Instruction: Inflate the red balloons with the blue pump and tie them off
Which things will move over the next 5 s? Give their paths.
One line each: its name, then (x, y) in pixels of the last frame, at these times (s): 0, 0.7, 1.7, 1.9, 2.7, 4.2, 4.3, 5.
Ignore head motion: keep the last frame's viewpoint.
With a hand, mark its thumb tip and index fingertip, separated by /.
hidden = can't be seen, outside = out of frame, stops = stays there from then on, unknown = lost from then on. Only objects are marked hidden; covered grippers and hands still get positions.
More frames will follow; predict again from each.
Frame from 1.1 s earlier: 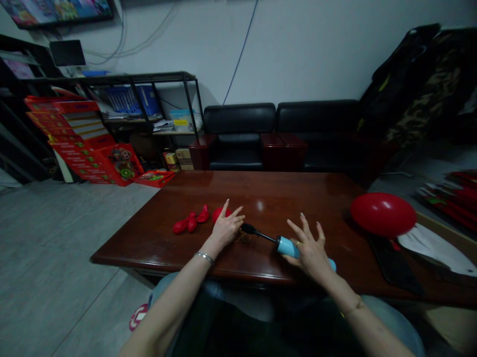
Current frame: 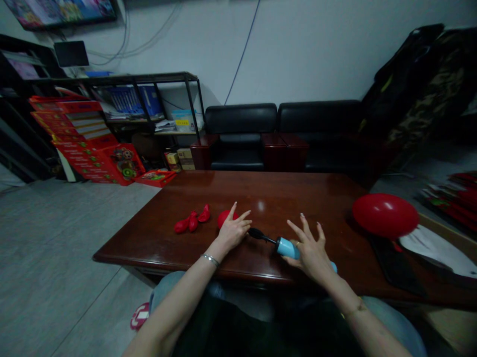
blue hand pump: (294, 251) (312, 261) (306, 258) (304, 256) (306, 257) (296, 253) (289, 251) (311, 259)
left hand: (249, 227)/(251, 230) (242, 226)/(244, 227) (238, 224)/(242, 225) (240, 223)/(243, 225) (240, 222)/(243, 224) (250, 225)/(251, 227) (253, 227)/(254, 229) (241, 222)/(244, 223)
right hand: (286, 252)/(289, 247) (308, 263)/(310, 254) (301, 261)/(303, 252) (297, 257)/(300, 252) (301, 260)/(303, 251) (289, 254)/(291, 249) (282, 252)/(285, 247) (305, 263)/(306, 253)

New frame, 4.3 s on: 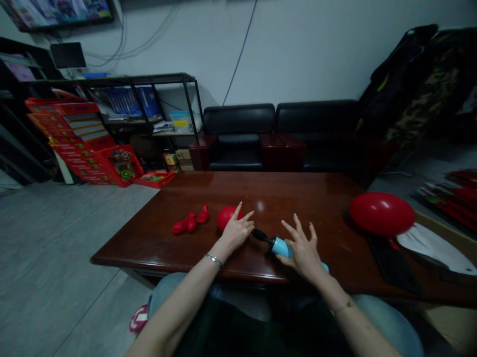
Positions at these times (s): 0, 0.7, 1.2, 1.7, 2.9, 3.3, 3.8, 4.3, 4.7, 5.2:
blue hand pump: (287, 251) (309, 258) (288, 251) (311, 259) (305, 258) (286, 249) (312, 259) (286, 247) (305, 255) (289, 253)
red balloon: (227, 217) (219, 216) (230, 217) (218, 217) (218, 215) (224, 219) (215, 217) (223, 221) (220, 215) (229, 217)
left hand: (251, 227)/(253, 229) (239, 222)/(242, 223) (253, 229)/(253, 231) (240, 224)/(242, 225) (243, 225)/(245, 226) (249, 229)/(251, 231) (239, 226)/(240, 226) (250, 229)/(253, 230) (243, 224)/(246, 225) (254, 227)/(257, 230)
right hand: (280, 251)/(283, 246) (303, 262)/(304, 253) (281, 252)/(283, 246) (307, 261)/(307, 252) (299, 259)/(299, 251) (279, 251)/(281, 245) (310, 262)/(310, 251) (279, 250)/(280, 244) (301, 258)/(301, 249) (283, 254)/(285, 251)

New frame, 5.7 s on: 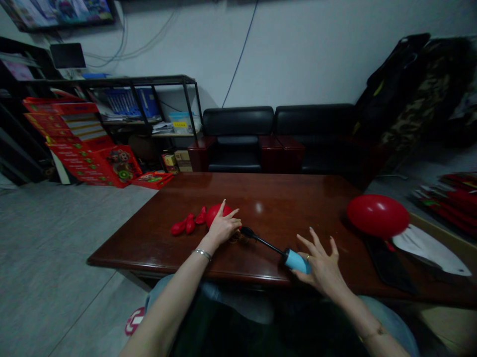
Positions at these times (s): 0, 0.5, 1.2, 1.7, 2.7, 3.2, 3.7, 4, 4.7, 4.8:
blue hand pump: (300, 264) (292, 255) (287, 252) (302, 250) (299, 248) (292, 248) (290, 249) (289, 250) (287, 249) (286, 247)
red balloon: (216, 216) (214, 217) (222, 223) (216, 223) (217, 218) (222, 225) (224, 227) (225, 224) (225, 223) (221, 228)
left hand: (240, 225)/(242, 227) (239, 224)/(241, 225) (248, 228)/(249, 231) (241, 224)/(243, 227) (243, 224)/(246, 228) (246, 227)/(248, 231) stops
right hand: (294, 265)/(295, 256) (288, 254)/(287, 242) (281, 249)/(279, 238) (298, 251)/(295, 237) (292, 247)/(289, 235) (284, 247)/(282, 235) (280, 246)/(279, 235) (282, 247)/(280, 236) (276, 245)/(274, 235) (276, 245)/(274, 234)

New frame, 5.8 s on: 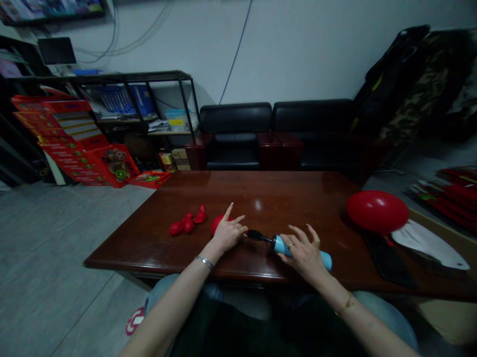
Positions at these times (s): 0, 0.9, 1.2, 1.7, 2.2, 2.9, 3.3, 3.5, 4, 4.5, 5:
blue hand pump: (290, 249) (281, 255) (300, 263) (284, 257) (308, 265) (303, 260) (293, 259) (285, 256) (310, 262) (288, 253) (312, 261)
red balloon: (219, 226) (222, 219) (210, 220) (224, 219) (210, 220) (211, 222) (225, 230) (220, 228) (210, 228) (220, 227) (215, 221)
left hand: (244, 229)/(245, 232) (243, 226)/(246, 229) (233, 225)/(236, 228) (249, 229)/(250, 232) (232, 225)/(235, 226) (235, 226)/(238, 228) (252, 238)/(249, 238) (248, 233)/(248, 235) (236, 227)/(235, 231) (247, 229)/(246, 232) (241, 225)/(242, 228)
right hand: (282, 246)/(279, 235) (271, 251)/(273, 240) (292, 261)/(292, 249) (274, 251)/(275, 242) (299, 262)/(299, 250) (295, 257)/(295, 245) (281, 256)/(280, 245) (272, 252)/(273, 241) (301, 261)/(299, 247) (279, 251)/(279, 239) (303, 258)/(299, 247)

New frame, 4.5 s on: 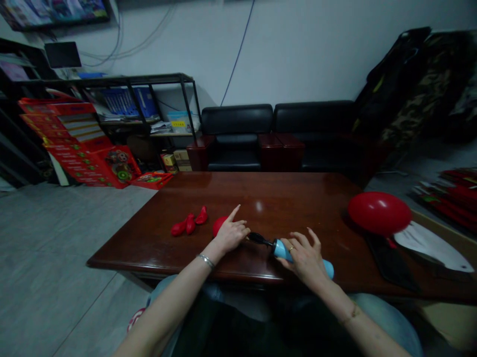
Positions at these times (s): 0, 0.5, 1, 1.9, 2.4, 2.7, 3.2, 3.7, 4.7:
blue hand pump: (290, 254) (314, 263) (302, 257) (296, 253) (301, 256) (291, 255) (308, 254) (301, 254) (305, 252)
red balloon: (221, 227) (216, 222) (219, 224) (218, 223) (222, 221) (223, 225) (210, 218) (216, 220) (212, 215)
left hand: (248, 230)/(247, 232) (242, 225)/(244, 229) (247, 230)/(247, 231) (243, 228)/(245, 230) (250, 228)/(248, 230) (251, 232)/(250, 233) (239, 222)/(240, 224) (244, 226)/(245, 228) (238, 219)/(241, 222)
right hand: (280, 252)/(280, 240) (304, 259)/(301, 249) (294, 256)/(293, 244) (287, 253)/(287, 240) (289, 254)/(289, 243) (281, 251)/(281, 241) (298, 251)/(296, 241) (292, 253)/(292, 241) (296, 250)/(296, 238)

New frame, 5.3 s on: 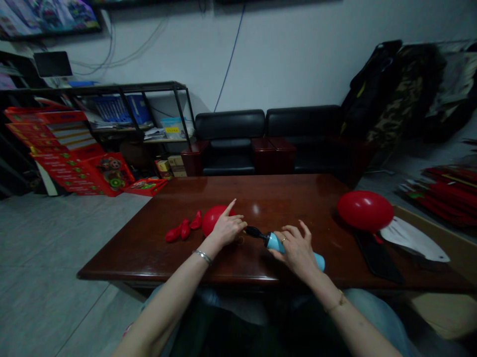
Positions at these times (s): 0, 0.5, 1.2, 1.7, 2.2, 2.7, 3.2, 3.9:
blue hand pump: (283, 247) (307, 253) (303, 247) (286, 247) (305, 250) (285, 250) (306, 252) (306, 256)
red balloon: (215, 220) (205, 216) (204, 217) (217, 223) (206, 220) (217, 221) (205, 218) (205, 218)
left hand: (246, 224)/(247, 226) (233, 217)/(233, 220) (233, 219)/(234, 221) (248, 226)/(248, 229) (234, 221)/(235, 223) (245, 227)/(246, 228) (235, 219)/(236, 222) (234, 221)/(235, 223)
right hand: (272, 245)/(272, 233) (298, 252)/(297, 238) (297, 246)/(293, 234) (274, 243)/(274, 234) (298, 248)/(295, 237) (276, 246)/(275, 236) (295, 249)/(294, 239) (299, 254)/(297, 242)

